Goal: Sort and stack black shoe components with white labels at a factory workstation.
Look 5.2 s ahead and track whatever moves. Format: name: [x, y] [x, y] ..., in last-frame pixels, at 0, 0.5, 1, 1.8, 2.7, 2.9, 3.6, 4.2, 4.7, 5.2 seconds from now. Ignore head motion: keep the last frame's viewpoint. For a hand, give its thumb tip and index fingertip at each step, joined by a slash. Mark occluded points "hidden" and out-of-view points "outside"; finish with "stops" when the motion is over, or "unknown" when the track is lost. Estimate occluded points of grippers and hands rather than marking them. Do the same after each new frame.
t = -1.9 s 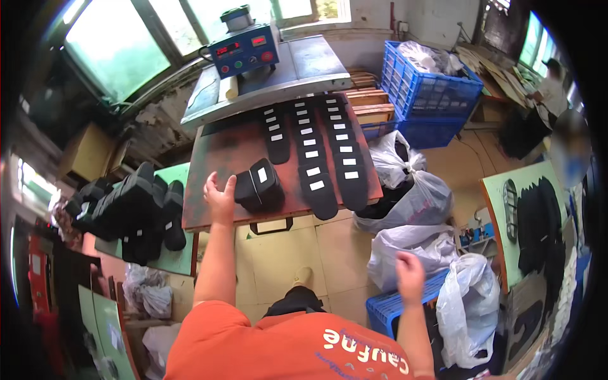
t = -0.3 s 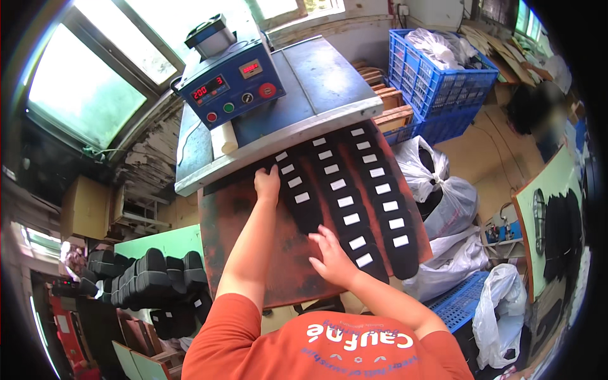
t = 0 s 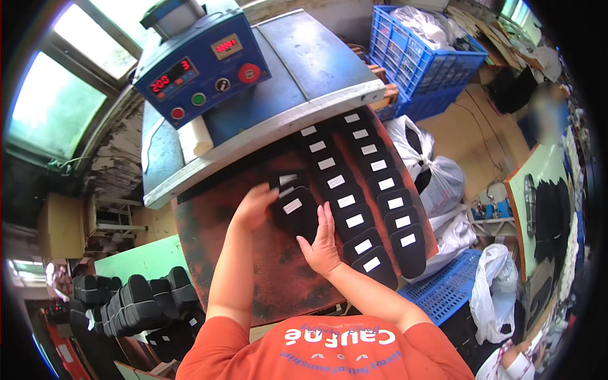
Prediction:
bunch of black labeled shoe pieces: [295, 211] [360, 271] [397, 244] [318, 232] [336, 224] [356, 206] [312, 230] [233, 335] [377, 299] [433, 284]
left hand: [277, 191]/[281, 187] [316, 157]/[299, 149] [332, 133]/[319, 136] [278, 204]/[292, 188] [325, 231]/[315, 200] [351, 216]/[335, 188] [233, 343]/[228, 345] [191, 335]/[195, 329] [253, 300]/[261, 306] [397, 303]/[405, 300]
right hand: [300, 239]/[319, 208] [361, 285]/[371, 272] [402, 263]/[421, 225] [352, 261]/[342, 223] [353, 246]/[344, 200] [359, 241]/[354, 193] [302, 281]/[282, 243] [233, 345]/[215, 336] [325, 349]/[299, 315] [437, 316]/[455, 277]

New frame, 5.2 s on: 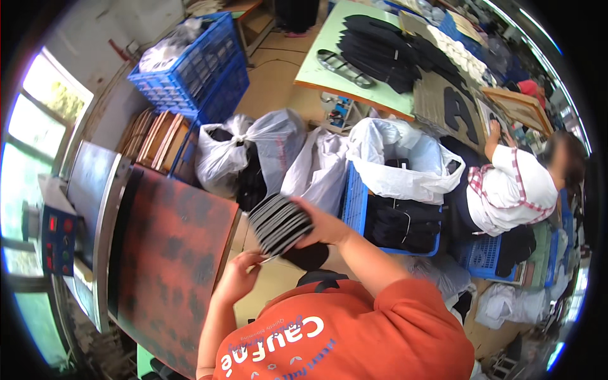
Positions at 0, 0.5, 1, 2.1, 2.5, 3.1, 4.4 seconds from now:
bunch of black labeled shoe pieces: [280, 225] [392, 151] hidden hidden hidden hidden hidden
thick stack of black labeled shoe pieces: hidden hidden hidden [133, 346] [153, 328] [162, 327] [163, 261]
left hand: [257, 268]/[259, 261] [265, 277]/[266, 274] [204, 372]/[202, 371] [145, 360]/[132, 361] [171, 343]/[169, 340] outside [163, 271]/[148, 263]
right hand: [296, 249]/[284, 202] [348, 156]/[352, 151] [179, 343]/[176, 342] [146, 350]/[125, 317] [156, 322]/[146, 304] [146, 319]/[150, 319] [164, 261]/[159, 249]

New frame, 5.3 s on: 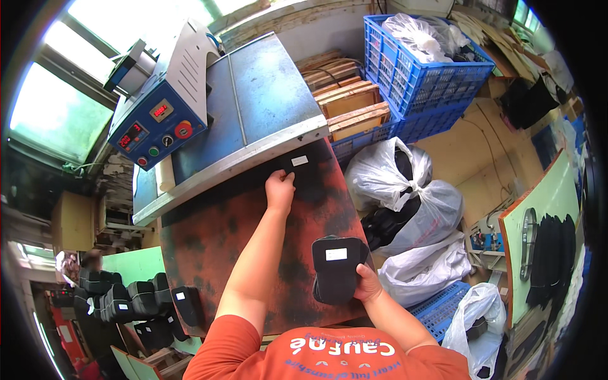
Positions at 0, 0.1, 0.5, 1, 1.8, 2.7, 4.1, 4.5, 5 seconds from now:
thick stack of black labeled shoe pieces: [338, 269] [336, 264] [351, 240] [361, 243] [361, 259] [353, 278] [365, 302] [390, 300] [324, 254]
black shoe piece with white label: hidden hidden [312, 202] [307, 182] stops
black shoe piece with white label: hidden hidden hidden [327, 218] [312, 200] stops
black shoe piece with white label: hidden hidden hidden hidden hidden hidden [343, 321] [334, 309] [319, 308]
left hand: [293, 173]/[289, 172] [290, 172]/[284, 170] [290, 188]/[290, 184] [310, 207]/[308, 198] [322, 231]/[314, 216] [328, 260]/[325, 256] [332, 290]/[328, 290] [322, 283]/[315, 276] [257, 181]/[257, 184]
right hand: [360, 266]/[338, 250] [355, 262]/[338, 245] [367, 237]/[362, 221] [372, 236]/[370, 221] [378, 254]/[375, 237] [365, 271]/[365, 253] [371, 299]/[373, 281] [405, 298]/[405, 280] [351, 238]/[330, 231]

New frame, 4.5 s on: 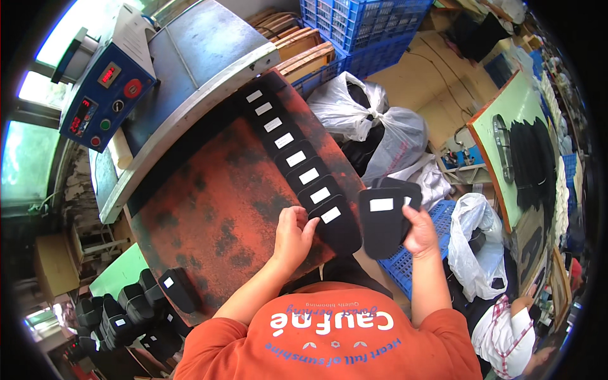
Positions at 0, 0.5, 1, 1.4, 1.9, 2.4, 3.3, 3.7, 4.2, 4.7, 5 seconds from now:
thick stack of black labeled shoe pieces: [388, 217] [306, 182] [280, 172] [298, 170] [306, 163] [309, 167] [306, 203] [305, 210] [307, 233] hidden hidden
stack of black labeled shoe pieces: [180, 290] [180, 290] [180, 290] [180, 290] [180, 290] [180, 290] [180, 290] [180, 290] [180, 290] [180, 290] [192, 286]
black shoe piece with white label: hidden [229, 139] [219, 128] stops
black shoe piece with white label: hidden hidden [265, 185] [240, 152] [231, 141] stops
black shoe piece with white label: hidden hidden hidden hidden hidden [264, 186] [255, 174] stops
left hand: [312, 218]/[302, 211] [217, 136]/[217, 140] [249, 173]/[244, 173] [220, 145]/[215, 148] [230, 160]/[221, 157] [244, 178]/[243, 178] [256, 195]/[245, 192] [277, 210]/[271, 205] [285, 221]/[280, 214] [233, 243]/[219, 235] [197, 283]/[185, 281]
right hand: [403, 209]/[397, 192] [330, 157]/[305, 157] [282, 161]/[277, 152] [311, 152]/[301, 145] [331, 135]/[305, 136] [319, 150]/[305, 149] [321, 176]/[307, 171] [313, 195]/[306, 185] [313, 225]/[308, 208] [305, 252]/[301, 228] [261, 280]/[253, 268]

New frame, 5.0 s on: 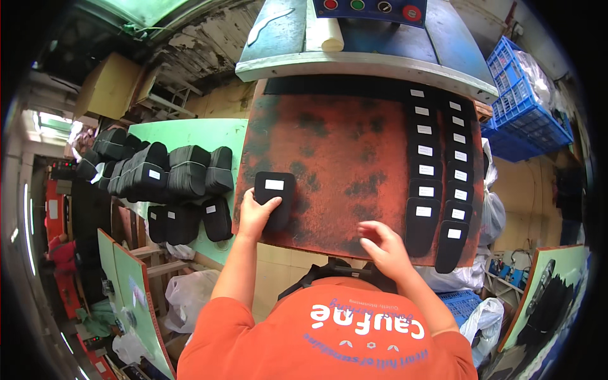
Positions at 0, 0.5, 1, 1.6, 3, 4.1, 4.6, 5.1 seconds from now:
stack of black labeled shoe pieces: [275, 199] [379, 242] [453, 286] [438, 228] [396, 165] [403, 193] [405, 208] [401, 225]
black shoe piece with white label: hidden hidden hidden [387, 142] [374, 93] stops
black shoe piece with white label: hidden hidden hidden hidden [385, 163] [375, 126] stops
left hand: [277, 200]/[261, 189] [361, 234]/[353, 209] [397, 233]/[396, 229] [370, 139]/[368, 144] [376, 140]/[371, 137] [368, 154]/[363, 150] [366, 170]/[361, 161] [372, 194]/[369, 182]
right hand: [363, 243]/[361, 228] [393, 236]/[373, 220] [460, 289]/[448, 267] [451, 234]/[429, 208] [410, 172]/[401, 159] [423, 192]/[398, 180] [419, 204]/[406, 192] [420, 215]/[396, 206]

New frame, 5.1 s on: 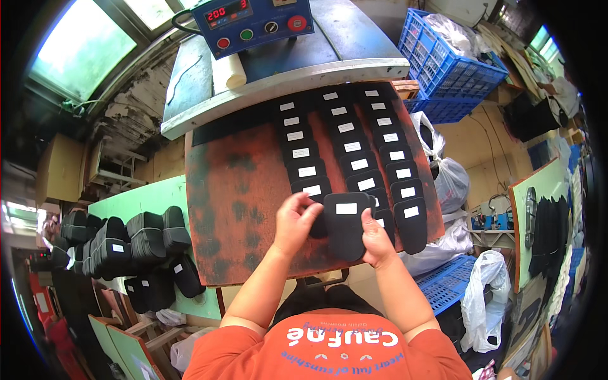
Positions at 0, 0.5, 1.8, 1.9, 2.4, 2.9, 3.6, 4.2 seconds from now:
stack of black labeled shoe pieces: [348, 225] [345, 245] hidden hidden hidden hidden hidden hidden
stack of black labeled shoe pieces: [187, 275] [187, 275] [186, 274] [180, 276] [237, 250] [282, 195] [288, 185] [286, 188]
left hand: [315, 206]/[308, 197] [325, 231]/[317, 220] [195, 276]/[186, 274] [191, 280]/[181, 277] [231, 259]/[221, 240] [272, 198]/[264, 188] [250, 138]/[244, 136] [265, 164]/[264, 158]
right hand: [367, 208]/[342, 209] [345, 239]/[339, 228] unknown

